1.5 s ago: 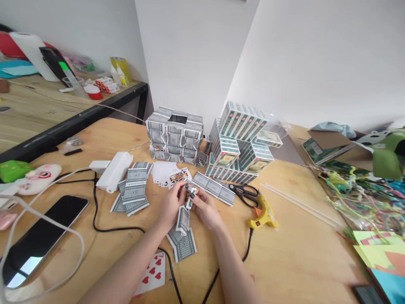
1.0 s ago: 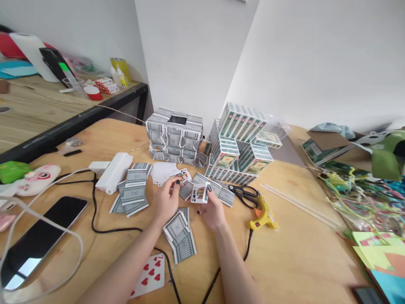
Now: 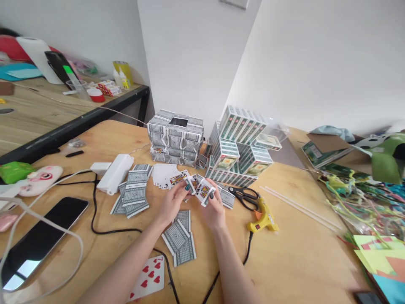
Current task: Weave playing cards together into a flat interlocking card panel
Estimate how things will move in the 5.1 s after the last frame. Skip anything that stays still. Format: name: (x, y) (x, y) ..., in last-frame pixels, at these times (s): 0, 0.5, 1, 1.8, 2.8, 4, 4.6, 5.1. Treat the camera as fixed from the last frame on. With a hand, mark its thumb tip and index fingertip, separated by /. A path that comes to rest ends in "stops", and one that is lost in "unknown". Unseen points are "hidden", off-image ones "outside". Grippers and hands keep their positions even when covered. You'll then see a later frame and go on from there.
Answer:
folded playing card tile: (188, 183) (184, 190) (189, 192) (193, 194) (192, 189) (191, 190) stops
folded playing card tile: (204, 192) (202, 191) (195, 194) (197, 193) (196, 186) (198, 188) (197, 192) (198, 193)
left hand: (188, 188)/(191, 182) (192, 198)/(190, 179) (190, 200)/(193, 185) (191, 204)/(196, 185) (193, 196)/(193, 181) (189, 198)/(191, 181) stops
right hand: (210, 195)/(209, 181) (205, 191)/(204, 184) (194, 194)/(197, 185) (194, 196)/(198, 191) (194, 200)/(204, 180) (199, 193)/(200, 181) (198, 192)/(191, 191) (202, 190)/(195, 196)

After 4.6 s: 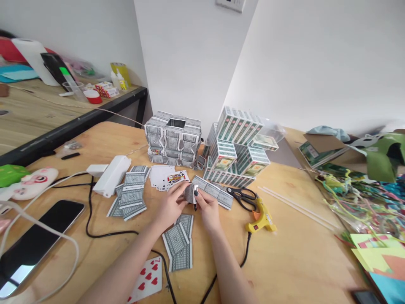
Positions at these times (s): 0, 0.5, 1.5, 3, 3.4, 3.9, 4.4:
folded playing card tile: (190, 193) (191, 193) (190, 193) (181, 188) (181, 188) (176, 183) (177, 183)
folded playing card tile: (195, 193) (196, 194) (194, 193) (198, 187) (202, 186) stops
folded playing card tile: (175, 239) (175, 239) (175, 239) (175, 239) (175, 239) (176, 239) (193, 200)
left hand: (186, 200)/(190, 184) (186, 200)/(191, 183) (184, 200)/(194, 185) (176, 188)/(177, 179) (182, 193)/(182, 176) (178, 188)/(174, 176) (180, 189)/(177, 175)
right hand: (196, 193)/(189, 192) (200, 191)/(193, 197) (194, 197)/(195, 195) (201, 192)/(204, 184) (200, 194)/(204, 185) (177, 257)/(168, 226) (194, 201)/(193, 192)

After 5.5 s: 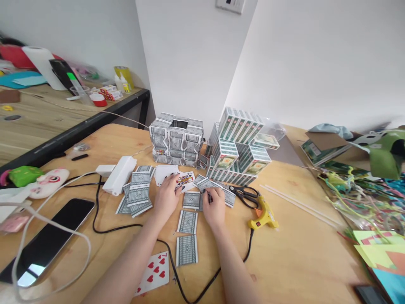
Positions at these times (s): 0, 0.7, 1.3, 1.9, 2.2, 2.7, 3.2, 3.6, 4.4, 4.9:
folded playing card tile: (191, 200) (191, 200) (194, 203) (188, 194) (185, 194) (186, 197) (182, 194) (174, 188) (179, 189) (182, 191)
folded playing card tile: (205, 201) (204, 204) (203, 203) (203, 203) (203, 203) (201, 201) (199, 199) (198, 198) (208, 193) (207, 193)
face playing card: (185, 179) (188, 183) (215, 189) (208, 187) (207, 187) (197, 197) (194, 195) (183, 187) (189, 187) (191, 190)
left hand: (180, 186)/(180, 175) (177, 184)/(180, 179) (197, 211)/(200, 192) (187, 188)/(191, 184) (185, 187)/(189, 183) (183, 186)/(185, 187) (186, 188)/(186, 184) (171, 180)/(172, 177) (177, 182)/(179, 180) (180, 185)/(184, 181)
right hand: (208, 193)/(203, 192) (209, 191)/(206, 191) (224, 189)/(223, 190) (214, 187)/(215, 191) (212, 188)/(213, 191) (201, 193)/(202, 199) (207, 190)/(203, 195) (191, 203)/(199, 193) (209, 191)/(211, 186) (208, 192)/(210, 186)

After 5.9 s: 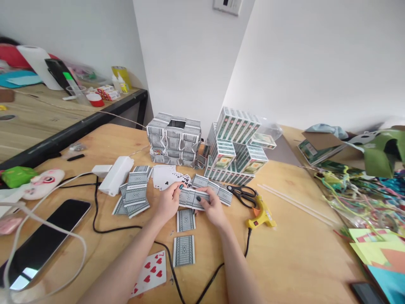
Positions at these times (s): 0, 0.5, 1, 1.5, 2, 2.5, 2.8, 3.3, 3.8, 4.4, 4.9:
folded playing card tile: (185, 198) (186, 197) (186, 198) (182, 192) (208, 177) (209, 177) (209, 177) (190, 185) (173, 177) (172, 175) (165, 173)
folded playing card tile: (201, 201) (199, 200) (198, 199) (198, 197) (213, 192) (211, 193) (211, 193) (201, 197) (182, 191) (179, 189) (180, 181)
face playing card: (192, 198) (192, 198) (192, 199) (190, 194) (210, 185) (210, 185) (210, 184) (195, 191) (178, 184) (176, 182) (173, 177)
clubs playing card: (181, 178) (181, 178) (181, 178) (181, 178) (182, 184) (180, 184) (179, 182) (190, 196) (196, 198) (193, 197) (193, 197)
left hand: (180, 188)/(186, 187) (180, 189)/(186, 184) (183, 190)/(190, 185) (172, 180)/(179, 177) (183, 190)/(179, 180) (182, 188)/(174, 177) (179, 183)/(170, 176) (193, 197)/(193, 188) (176, 180)/(176, 177) (174, 180)/(173, 175) (173, 179)/(168, 174)
right hand: (199, 197)/(198, 192) (194, 203)/(194, 191) (192, 209)/(193, 190) (196, 202)/(197, 185) (214, 189)/(216, 185) (213, 188)/(213, 186) (212, 188)/(213, 186) (202, 191)/(199, 189) (204, 191)/(207, 190) (214, 188)/(212, 191) (210, 188)/(214, 187)

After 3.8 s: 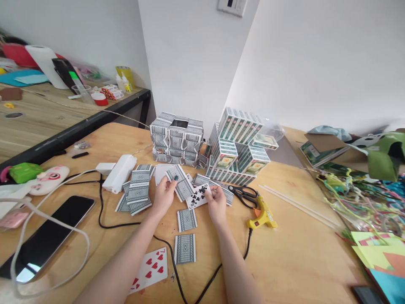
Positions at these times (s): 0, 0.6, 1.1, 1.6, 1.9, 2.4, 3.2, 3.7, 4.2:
folded playing card tile: (175, 176) (174, 174) (167, 172) (166, 171) (169, 172) (168, 174) (171, 176) (169, 175) (161, 179)
folded playing card tile: (184, 190) (181, 188) (182, 180) (181, 178) (183, 178) (184, 181) (186, 184) (184, 187) (175, 187)
face playing card: (180, 182) (178, 181) (175, 176) (174, 175) (176, 175) (176, 178) (179, 180) (176, 181) (168, 183)
gray-backed playing card: hidden (207, 179) (203, 181) (200, 184) (200, 187) (199, 190) (198, 192) (194, 195) (190, 197)
left hand: (178, 179)/(178, 176) (176, 179)/(175, 174) (175, 178)/(170, 173) (174, 177)/(169, 172) (178, 180)/(174, 174) (180, 183)/(177, 182) (182, 185)/(181, 181) (182, 182)/(183, 175) (173, 174)/(172, 171)
right hand: (205, 190)/(209, 189) (215, 187)/(214, 190) (212, 188)/(215, 186) (205, 190)/(211, 187) (208, 190)/(208, 187) (208, 192)/(207, 190) (208, 192)/(207, 192) (200, 194)/(196, 192) (197, 196)/(191, 194)

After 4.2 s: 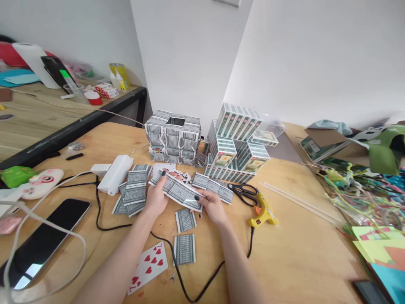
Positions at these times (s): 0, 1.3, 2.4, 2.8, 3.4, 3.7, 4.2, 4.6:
folded playing card tile: (158, 179) (155, 179) (147, 178) (149, 177) (155, 177) (159, 178) (162, 179) (163, 178)
folded playing card tile: (200, 181) (200, 181) (196, 184) (196, 184) (198, 184) (200, 188) (201, 192) (202, 194)
folded playing card tile: (173, 187) (171, 183) (164, 175) (167, 175) (173, 179) (176, 181) (180, 185) (180, 186)
face playing card: (166, 183) (163, 180) (155, 176) (158, 176) (164, 178) (167, 179) (170, 181) (171, 181)
gray-backed playing card: (188, 197) (183, 185) (175, 174) (177, 175) (182, 179) (185, 183) (189, 187) (190, 189)
left hand: (170, 174)/(169, 171) (160, 173)/(161, 168) (162, 176)/(155, 170) (163, 177)/(158, 172) (169, 179)/(165, 173) (172, 180)/(168, 172) (175, 182)/(172, 175) (176, 183)/(173, 174)
right hand: (195, 196)/(190, 194) (205, 189)/(202, 188) (198, 192)/(203, 183) (198, 193)/(204, 183) (199, 193)/(206, 180) (197, 196)/(205, 185) (195, 198)/(199, 183) (196, 201)/(199, 186)

